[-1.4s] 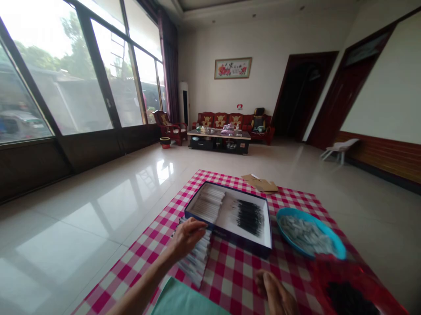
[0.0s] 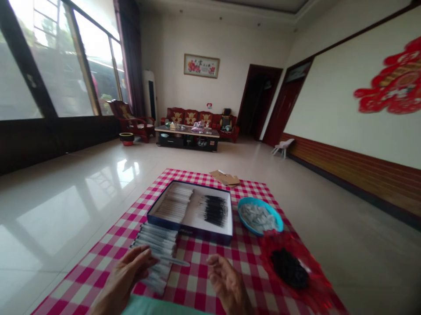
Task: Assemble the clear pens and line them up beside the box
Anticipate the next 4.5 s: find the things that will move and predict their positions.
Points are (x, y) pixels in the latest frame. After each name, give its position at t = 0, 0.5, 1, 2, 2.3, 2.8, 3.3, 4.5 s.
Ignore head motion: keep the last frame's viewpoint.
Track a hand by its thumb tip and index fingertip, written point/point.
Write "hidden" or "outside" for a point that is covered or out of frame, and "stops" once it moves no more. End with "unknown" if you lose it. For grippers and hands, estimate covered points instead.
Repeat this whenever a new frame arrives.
clear pen: (164, 258) (213, 265) (216, 253) (225, 234) (223, 236) (222, 240) (220, 237) (174, 249)
translucent pen cap: hidden hidden hidden (241, 224) (234, 227) (232, 232) (226, 232) (188, 245)
left hand: (155, 251)/(151, 247) (210, 269)/(214, 269) (221, 252)/(224, 257) (226, 236)/(232, 234) (226, 236)/(232, 238) (228, 238)/(227, 254) (223, 236)/(222, 253) (177, 248)/(181, 249)
right hand: (215, 274)/(211, 263) (226, 253)/(225, 250) (253, 209)/(251, 210) (243, 224)/(241, 217) (237, 228)/(235, 221) (237, 230)/(233, 222) (230, 227)/(226, 222) (223, 238)/(221, 230)

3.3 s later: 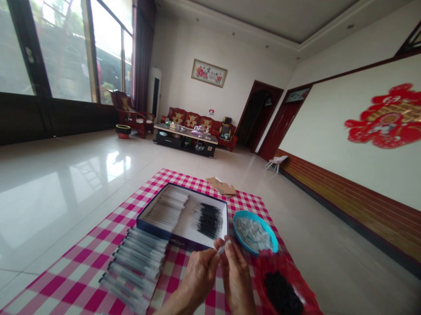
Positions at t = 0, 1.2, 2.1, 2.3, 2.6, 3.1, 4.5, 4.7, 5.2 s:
clear pen: (216, 255) (164, 264) (137, 262) hidden hidden hidden hidden hidden hidden
clear pen barrel: hidden hidden hidden hidden hidden (179, 199) (182, 202) (182, 202) (190, 209)
translucent pen cap: (222, 249) (180, 261) hidden hidden hidden hidden hidden hidden hidden
black ink refill: hidden hidden hidden hidden hidden hidden hidden (202, 223) (217, 227)
left hand: (220, 254)/(217, 273) (168, 263)/(171, 265) (141, 272)/(150, 268) (153, 251)/(159, 249) (176, 213)/(177, 215) (187, 206)/(186, 206) (191, 201)/(196, 198) (192, 202)/(196, 198) (199, 209)/(205, 206)
right hand: (228, 245)/(223, 237) (220, 256)/(216, 246) (206, 258)/(200, 254) (206, 260)/(197, 261) (202, 261)/(194, 275) (201, 260)/(194, 273) (201, 230)/(198, 231) (201, 230)/(198, 232) (214, 210)/(216, 211)

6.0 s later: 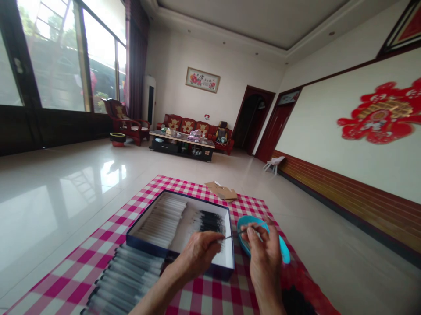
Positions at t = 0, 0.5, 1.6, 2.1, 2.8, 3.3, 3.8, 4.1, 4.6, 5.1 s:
clear pen barrel: (209, 242) (208, 242) (205, 294) (206, 292) (205, 296) (205, 293) (207, 287) (207, 289) (204, 288) (207, 291)
small black pen end plug: hidden hidden hidden hidden hidden (257, 274) (231, 278) (229, 281) (226, 281) (230, 284)
left hand: (218, 245)/(228, 241) (218, 244)/(225, 238) (220, 288)/(225, 285) (222, 288)/(227, 282) (223, 290)/(228, 285) (221, 288)/(228, 281) (222, 288)/(229, 282) (222, 289)/(230, 284) (217, 288)/(223, 281) (223, 290)/(228, 288)
right hand: (252, 228)/(265, 215) (246, 227)/(247, 222) (232, 290)/(225, 283) (293, 284)/(285, 277) (293, 298)/(285, 299) (263, 276)/(259, 269) (236, 284)/(232, 275) (234, 286)/(229, 279) (232, 289)/(228, 279) (237, 283)/(233, 292)

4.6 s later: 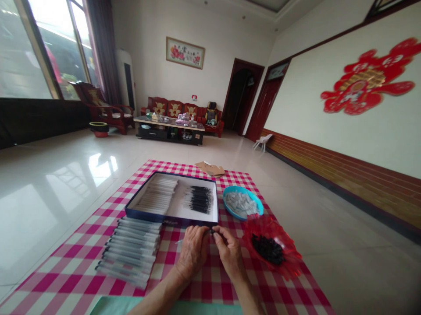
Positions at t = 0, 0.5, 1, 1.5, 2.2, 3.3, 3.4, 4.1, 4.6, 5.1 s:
clear pen barrel: (195, 236) (197, 237) (198, 239) (197, 239) (196, 240) (196, 243) (195, 244) (195, 244) (197, 233) (187, 232)
left hand: (205, 235)/(210, 231) (209, 235)/(213, 234) (211, 239)/(216, 242) (209, 240)/(214, 242) (209, 241)/(213, 244) (208, 245)/(213, 246) (208, 246)/(213, 247) (208, 245)/(213, 246) (209, 235)/(211, 237) (201, 235)/(201, 234)
right hand: (216, 234)/(213, 229) (219, 229)/(216, 235) (220, 232)/(220, 246) (219, 235)/(215, 242) (218, 234)/(215, 243) (218, 236)/(215, 244) (218, 238)/(215, 246) (218, 236)/(216, 246) (215, 230)/(212, 236) (208, 230)/(203, 230)

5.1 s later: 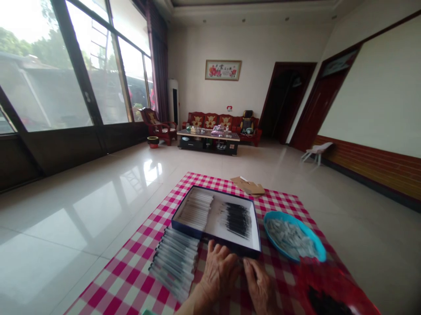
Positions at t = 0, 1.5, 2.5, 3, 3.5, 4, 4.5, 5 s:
clear pen barrel: (224, 257) (179, 230) (189, 227) (188, 227) (187, 227) (186, 227) (185, 225) (169, 217)
left hand: (239, 266)/(239, 264) (186, 233)/(190, 233) (203, 230)/(200, 230) (198, 229)/(201, 226) (197, 227)/(200, 230) (195, 228)/(199, 227) (194, 226)/(195, 227) (173, 214)/(175, 216)

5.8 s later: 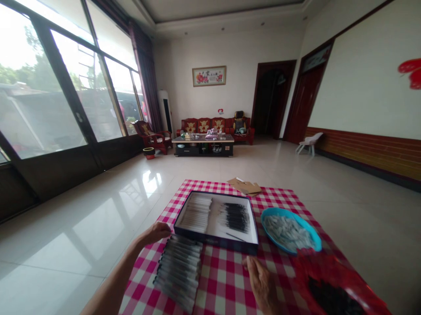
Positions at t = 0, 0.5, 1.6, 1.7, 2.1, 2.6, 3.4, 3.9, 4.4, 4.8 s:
clear pen barrel: (164, 234) (218, 251) (238, 264) (238, 263) (236, 265) (244, 264) (241, 267) (239, 268) (240, 268) (224, 251)
translucent pen cap: hidden hidden (274, 222) (274, 220) (255, 251) (254, 256) (249, 258) (247, 260) (249, 261) (237, 250)
left hand: (171, 234)/(170, 236) (206, 236)/(206, 239) (246, 260)/(251, 258) (244, 259)/(250, 257) (242, 259)/(247, 260) (247, 263)/(254, 263) (244, 264)/(248, 278) (242, 267)/(246, 254) (244, 269)/(248, 259) (225, 256)/(229, 254)
right hand: (251, 259)/(244, 266) (252, 257)/(246, 266) (277, 225)/(274, 226) (273, 224)/(271, 223) (259, 248)/(255, 245) (260, 253)/(255, 246) (251, 257)/(246, 249) (250, 258)/(248, 251) (254, 258)/(248, 254) (257, 257)/(251, 252)

